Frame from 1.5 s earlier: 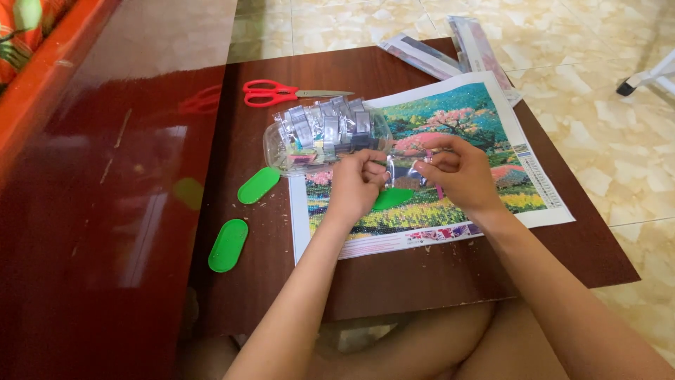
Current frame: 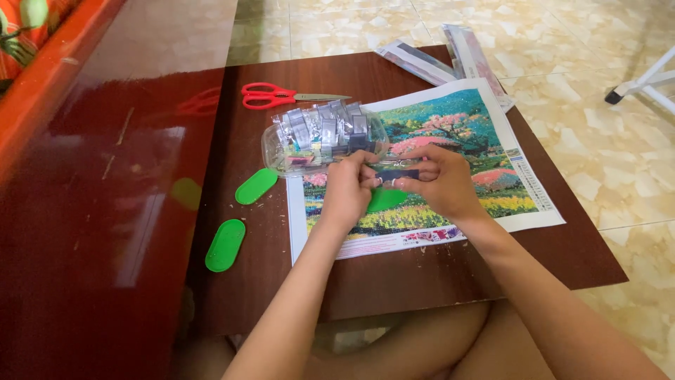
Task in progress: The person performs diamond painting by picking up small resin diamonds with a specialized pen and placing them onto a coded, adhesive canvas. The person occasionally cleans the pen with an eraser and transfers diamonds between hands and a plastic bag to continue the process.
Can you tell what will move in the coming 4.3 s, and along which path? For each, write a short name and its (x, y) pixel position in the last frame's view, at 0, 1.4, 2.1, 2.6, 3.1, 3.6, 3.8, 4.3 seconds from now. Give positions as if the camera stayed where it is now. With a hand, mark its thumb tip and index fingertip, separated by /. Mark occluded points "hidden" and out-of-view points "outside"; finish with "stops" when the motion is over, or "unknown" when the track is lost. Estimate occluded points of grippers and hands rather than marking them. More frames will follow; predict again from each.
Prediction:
pink diamond painting pen: (427, 181) (427, 181) (427, 181) (435, 200) (449, 194) (443, 367) (445, 344) (446, 329)
small clear plastic bag of diamonds: (397, 172) (386, 162) (298, 141) hidden hidden hidden hidden hidden
left hand: (379, 182)/(377, 164) (379, 159)/(399, 129) (283, 143)/(294, 138) (326, 214)/(331, 193) (314, 222)/(307, 209) (311, 222)/(303, 210) (311, 221)/(303, 212) (307, 217)/(302, 213)
right hand: (399, 185)/(403, 156) (412, 168)/(409, 169) (430, 165)/(422, 170) (430, 171)/(448, 172) (452, 151)/(458, 160) (460, 194)/(441, 178) (454, 189)/(446, 177) (450, 189)/(445, 182)

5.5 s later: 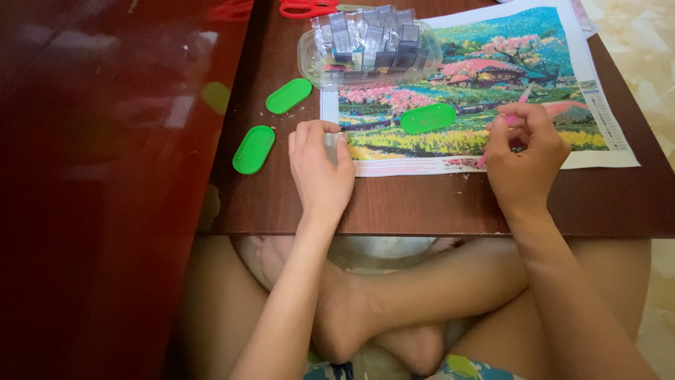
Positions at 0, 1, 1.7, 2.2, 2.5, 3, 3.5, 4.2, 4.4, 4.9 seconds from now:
pink diamond painting pen: (507, 125) (487, 103) (465, 95) (461, 96) (466, 97) (425, 111) (448, 114) (395, 105) stops
right hand: (501, 123)/(500, 114) (487, 106)/(489, 97) (451, 94)/(446, 105) (448, 95)/(443, 106) (454, 92)/(447, 101) (407, 109)/(400, 118) (431, 111)/(426, 118) (379, 107)/(375, 115) stops

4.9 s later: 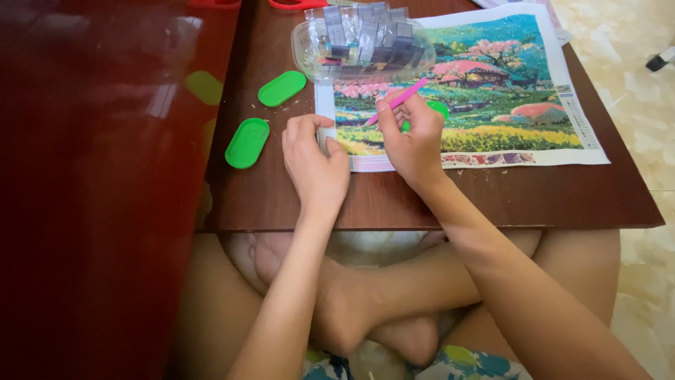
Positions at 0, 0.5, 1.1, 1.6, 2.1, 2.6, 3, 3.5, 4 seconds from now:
pink diamond painting pen: (397, 102) (395, 101) (391, 101) (404, 87) (466, 93) (456, 95) (458, 93) (388, 99) (387, 99)
left hand: (331, 146)/(330, 131) (329, 143)/(328, 130) (329, 142)/(329, 131) (334, 144)/(333, 122) (362, 142)/(350, 107) (363, 142)/(350, 107) (343, 141)/(336, 108) stops
right hand: (381, 103)/(378, 110) (381, 102)/(375, 109) (377, 103)/(374, 110) (388, 93)/(380, 98) (449, 91)/(444, 96) (440, 94)/(435, 99) (441, 92)/(437, 95) (371, 102)/(370, 103) (370, 103)/(370, 105)

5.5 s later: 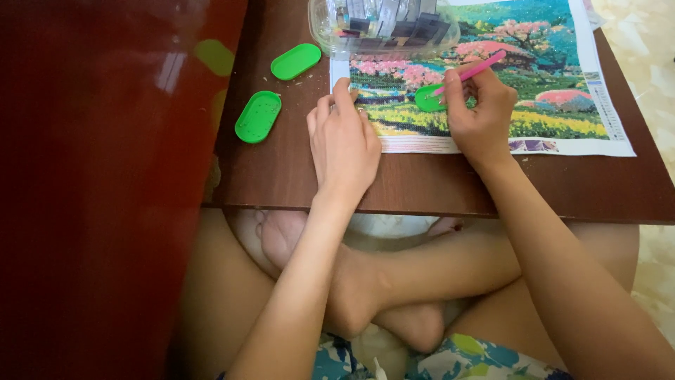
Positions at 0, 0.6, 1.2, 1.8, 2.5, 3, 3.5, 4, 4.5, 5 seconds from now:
pink diamond painting pen: (468, 74) (469, 68) (414, 76) (405, 82) (485, 67) (484, 68) (438, 70) (407, 74) (400, 78) (439, 84)
left hand: (359, 119)/(348, 81) (357, 126)/(349, 84) (361, 128)/(349, 85) (361, 128)/(351, 88) (380, 120)/(368, 85) (355, 111)/(344, 80) (349, 116)/(342, 80) (346, 116)/(338, 80) (346, 118)/(340, 86) (378, 125)/(371, 82)
right hand: (449, 74)/(445, 77) (446, 68)/(442, 71) (394, 79)/(394, 82) (387, 87)/(386, 84) (466, 63)/(462, 71) (464, 63)/(461, 72) (417, 71)/(411, 75) (387, 77)/(386, 80) (381, 85)/(381, 86) (417, 85)/(413, 84)

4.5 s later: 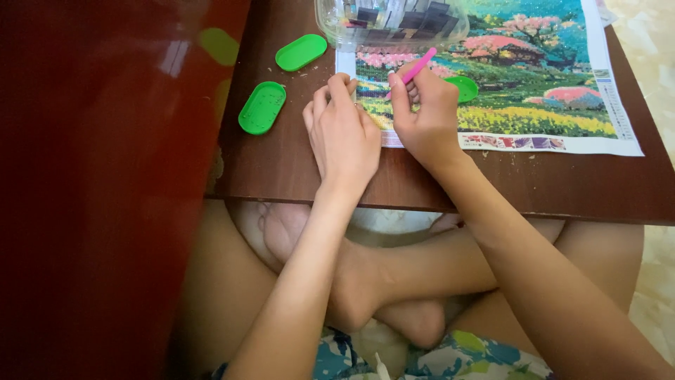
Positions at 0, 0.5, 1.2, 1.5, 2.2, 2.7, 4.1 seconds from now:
pink diamond painting pen: (411, 74) (452, 80) (453, 91) (421, 73) (397, 59) (402, 67) (419, 78)
left hand: (356, 114)/(351, 81) (388, 121)/(382, 77) (394, 119)/(388, 83) (385, 93)/(396, 91) (407, 94)/(407, 85) (401, 94)/(398, 85) (410, 101)/(409, 90)
right hand: (392, 81)/(392, 82) (430, 80)/(426, 80) (436, 84)/(431, 70) (430, 115)/(411, 51) (431, 109)/(429, 38) (446, 97)/(458, 59) (448, 97)/(445, 75)

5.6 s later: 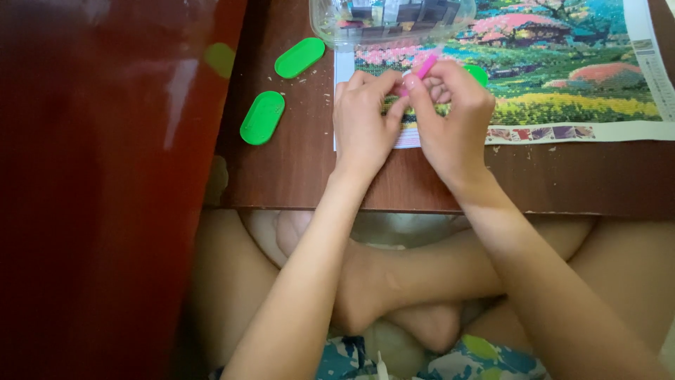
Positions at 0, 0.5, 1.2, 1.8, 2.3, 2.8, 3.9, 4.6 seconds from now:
pink diamond painting pen: (420, 74) (421, 52) (419, 42) (422, 46) (423, 32) (413, 51) (429, 30) (430, 42)
left hand: (404, 102)/(403, 88) (369, 95)/(372, 68) (368, 93)/(369, 67) stops
right hand: (410, 80)/(414, 82) (408, 56)/(413, 64) (406, 48)/(412, 56) (408, 52)/(414, 59) (411, 42)/(412, 45) (403, 69)/(406, 70) (415, 43)/(416, 50) (417, 57)/(418, 61)

